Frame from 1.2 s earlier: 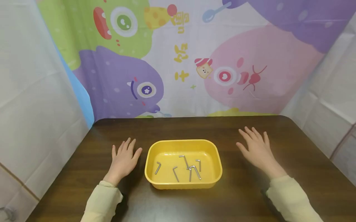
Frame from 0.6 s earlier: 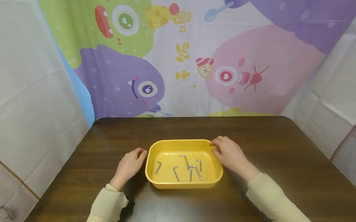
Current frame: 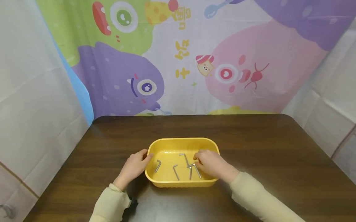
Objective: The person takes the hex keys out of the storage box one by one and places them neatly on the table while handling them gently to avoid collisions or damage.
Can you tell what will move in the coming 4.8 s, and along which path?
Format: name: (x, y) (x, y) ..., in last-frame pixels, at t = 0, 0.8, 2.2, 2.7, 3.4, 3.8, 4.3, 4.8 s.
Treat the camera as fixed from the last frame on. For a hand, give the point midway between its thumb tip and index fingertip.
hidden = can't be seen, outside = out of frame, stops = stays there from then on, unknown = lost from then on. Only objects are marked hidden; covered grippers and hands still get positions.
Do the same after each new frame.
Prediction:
silver hex key: (197, 170) (197, 168) (197, 169) (197, 166) (199, 157) (202, 152) (204, 150) (210, 144)
right hand: (193, 158) (193, 164) (197, 163) (197, 162) (199, 154) (200, 150) (202, 146) (208, 139)

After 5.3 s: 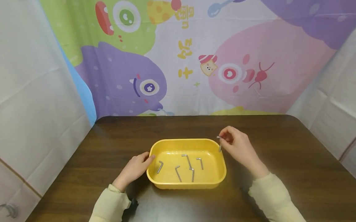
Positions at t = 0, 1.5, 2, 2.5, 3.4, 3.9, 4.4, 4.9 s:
silver hex key: (220, 143) (227, 159) (228, 166) stops
right hand: (217, 136) (221, 150) (221, 157) (222, 159) (222, 160) (222, 161) (223, 159) (225, 150)

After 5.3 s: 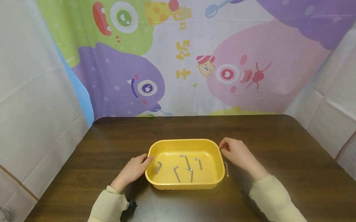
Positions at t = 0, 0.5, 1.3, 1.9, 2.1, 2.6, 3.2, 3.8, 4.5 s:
right hand: (218, 146) (205, 148) (197, 155) (194, 159) stops

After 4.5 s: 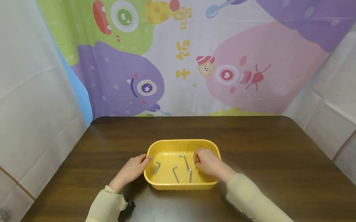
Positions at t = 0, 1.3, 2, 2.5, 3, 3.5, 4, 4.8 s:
silver hex key: (197, 161) (201, 156) (211, 149) (216, 146) (221, 146) (225, 147) (230, 153) (231, 163)
right hand: (195, 160) (199, 150) (206, 140) (211, 139) (215, 139) (219, 140) (223, 146) (224, 155)

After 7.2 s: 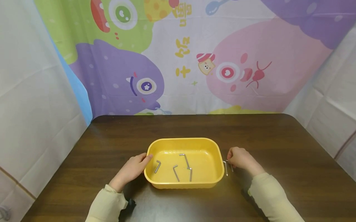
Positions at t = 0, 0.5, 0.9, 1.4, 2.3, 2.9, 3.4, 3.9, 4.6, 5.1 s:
silver hex key: (191, 174) (191, 174) (191, 174) (191, 174) (191, 174) (191, 174) (192, 174) (193, 170) (194, 171) (195, 168)
right hand: (225, 158) (225, 157) (225, 153) (224, 146) (201, 148) (190, 163) (189, 168) (193, 167) stops

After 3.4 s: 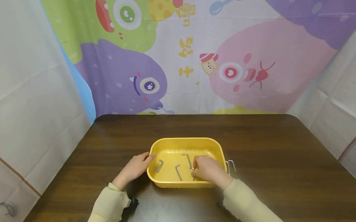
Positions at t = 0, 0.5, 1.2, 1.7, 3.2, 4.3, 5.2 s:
silver hex key: (194, 174) (195, 170) (196, 170) (198, 167) (209, 148) (229, 145) (237, 152)
right hand: (192, 168) (195, 167) (196, 167) (196, 165) (208, 147) (226, 143) (232, 148)

